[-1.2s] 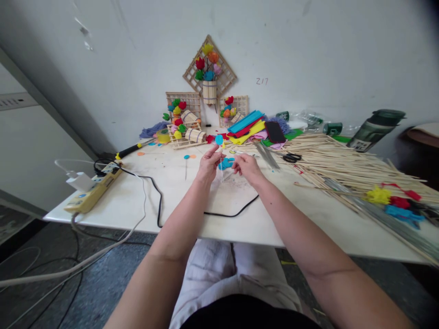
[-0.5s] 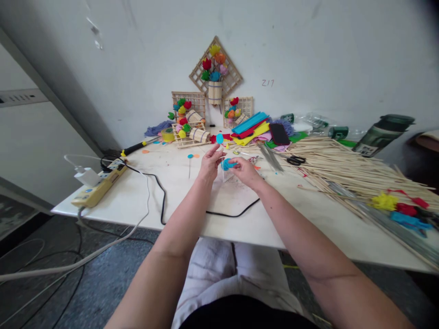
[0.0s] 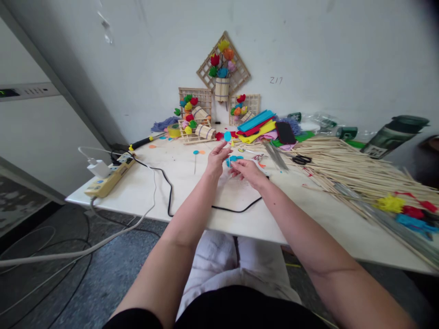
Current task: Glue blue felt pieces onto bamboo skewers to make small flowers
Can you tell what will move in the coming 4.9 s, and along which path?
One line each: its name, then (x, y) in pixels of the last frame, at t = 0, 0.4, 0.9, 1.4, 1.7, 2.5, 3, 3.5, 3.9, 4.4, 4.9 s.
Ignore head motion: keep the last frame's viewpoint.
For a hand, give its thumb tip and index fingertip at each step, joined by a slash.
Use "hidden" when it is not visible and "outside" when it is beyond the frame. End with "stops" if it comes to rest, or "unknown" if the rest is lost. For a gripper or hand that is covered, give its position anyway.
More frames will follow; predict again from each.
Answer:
bamboo skewer with blue felt tip: (228, 140) (230, 142) (224, 148) (224, 146) (224, 149) stops
left hand: (230, 149)/(227, 143) (232, 148)/(230, 144) (228, 147)/(225, 152) (227, 144)/(227, 149) (225, 145)/(224, 149) (228, 146)/(223, 153) (225, 145)/(224, 150) stops
right hand: (231, 163)/(231, 168) (229, 170)/(231, 171) (232, 176)/(232, 176) stops

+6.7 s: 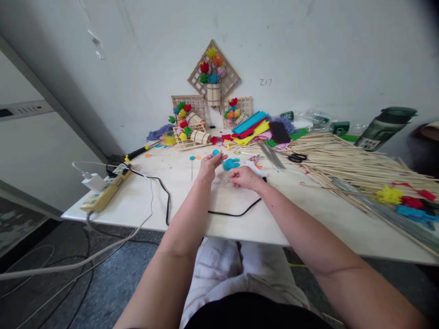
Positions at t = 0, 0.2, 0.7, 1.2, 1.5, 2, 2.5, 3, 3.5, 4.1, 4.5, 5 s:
bamboo skewer with blue felt tip: (217, 154) (219, 156) (227, 148) (231, 147) (223, 144) (207, 148) (197, 159) stops
left hand: (223, 152)/(222, 154) (218, 149)/(219, 153) (216, 150)/(216, 154) (237, 162)/(231, 166) (231, 157)/(228, 161) (207, 166)/(208, 164) (199, 169)/(198, 165) (207, 158)/(207, 158) (233, 160)/(230, 162) (215, 150)/(216, 156) (223, 152)/(222, 157) (232, 169)/(233, 167)
right hand: (230, 181)/(230, 182) (230, 180)/(230, 182) (233, 174)/(233, 175) (234, 171)/(233, 173) (231, 173)/(231, 175) (241, 166)/(238, 166) (234, 171)/(231, 174) (235, 165)/(229, 163) (235, 163)/(231, 159) (240, 161)/(236, 158) (240, 162)/(235, 159) (237, 167)/(234, 164)

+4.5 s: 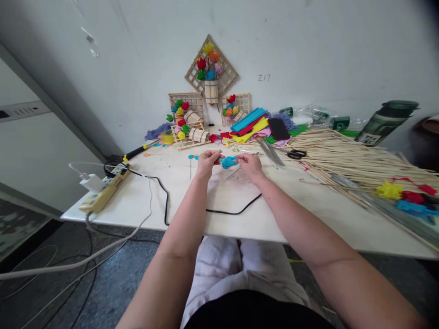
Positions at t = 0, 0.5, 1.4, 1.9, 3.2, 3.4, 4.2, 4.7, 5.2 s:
bamboo skewer with blue felt tip: (197, 159) (197, 159) (208, 170) (214, 175) (218, 174) (216, 172) (219, 144) (205, 141) (191, 142)
left hand: (221, 150)/(220, 155) (230, 167)/(231, 165) (213, 144)/(216, 152) (219, 162)/(216, 169) (217, 175)/(213, 169) (215, 173)/(212, 167) (222, 146)/(224, 156) (212, 144)/(211, 150) (198, 143)/(198, 149)
right hand: (239, 160)/(234, 157) (236, 165)/(232, 162) (218, 170)/(222, 173) (226, 160)/(231, 165) (233, 178)/(236, 179) (238, 183)/(239, 184) (223, 166)/(224, 169) (221, 166)/(222, 169) (228, 161)/(231, 163)

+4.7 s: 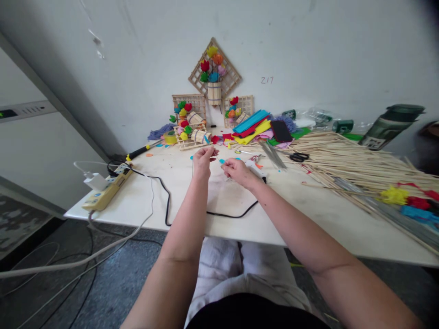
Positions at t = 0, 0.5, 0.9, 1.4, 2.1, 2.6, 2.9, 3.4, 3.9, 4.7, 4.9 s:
bamboo skewer with blue felt tip: (208, 143) (194, 143) (200, 143) (214, 145) (202, 154) (194, 159) (190, 163) stops
left hand: (214, 146)/(214, 152) (201, 144)/(200, 150) (206, 145)/(207, 149) (218, 149)/(218, 150) (190, 157)/(191, 158) (192, 157)/(190, 154) (220, 144)/(232, 149) (231, 151)/(236, 148) (228, 152)/(230, 145) (231, 156)/(230, 143) (231, 158)/(230, 142)
right hand: (223, 168)/(224, 170) (230, 162)/(233, 164) (231, 160)/(232, 157) (220, 165)/(223, 168) (270, 135)/(266, 151) (234, 157)/(237, 162) (233, 155)/(235, 158) (230, 161)/(226, 148) (233, 157)/(228, 148) (237, 155)/(234, 140) (253, 146)/(253, 134)

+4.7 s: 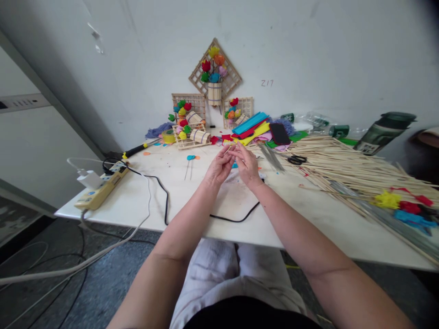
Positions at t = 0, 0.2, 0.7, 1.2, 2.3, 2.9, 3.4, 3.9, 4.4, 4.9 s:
round blue felt piece: hidden hidden hidden hidden hidden hidden (222, 165) (221, 157) (235, 157) (236, 160)
left hand: (230, 157)/(230, 144) (230, 159)/(230, 143) (229, 159)/(232, 144) (224, 154)/(229, 142) (222, 164)/(224, 160) (221, 164)/(223, 162) (219, 166)/(219, 164) (221, 156)/(216, 156) (235, 162)/(233, 153) (237, 164)/(235, 163)
right hand: (237, 156)/(234, 141) (253, 148)/(253, 135) (242, 150)/(239, 145) (230, 159)/(230, 162) (232, 169)/(230, 169) (231, 171)/(230, 173) (232, 170)/(231, 173) (233, 166)/(230, 167) (238, 157)/(237, 160) (238, 160)/(235, 158)

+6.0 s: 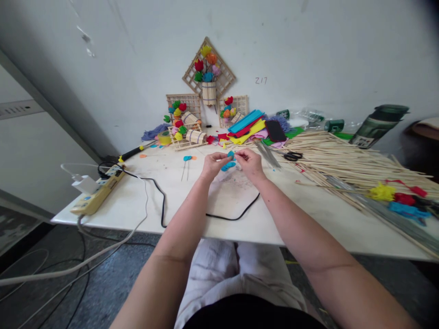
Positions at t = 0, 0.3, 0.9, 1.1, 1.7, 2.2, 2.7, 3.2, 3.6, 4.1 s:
round blue felt piece: (230, 154) (231, 155) (231, 155) (231, 155) (230, 156) (229, 155) (229, 154) (229, 154) (229, 154) (238, 164)
bare bamboo skewer: hidden hidden hidden hidden hidden hidden (263, 147) (235, 164) (235, 165) (236, 182)
left hand: (233, 158)/(229, 158) (233, 160)/(231, 159) (233, 158)/(230, 159) (233, 158)/(230, 160) (233, 159)/(230, 160) (232, 158)/(229, 160) (232, 157)/(228, 159) (231, 158)/(229, 159) (231, 158)/(228, 160) (238, 168)/(236, 168)
right hand: (236, 156)/(235, 156) (236, 156)/(235, 158) (274, 154)/(272, 154) (275, 159)/(273, 160) (275, 160)/(274, 161) (275, 159)/(271, 159) (262, 146)/(261, 148) (233, 166)/(236, 167) (235, 163)/(237, 166) (238, 155)/(240, 157)

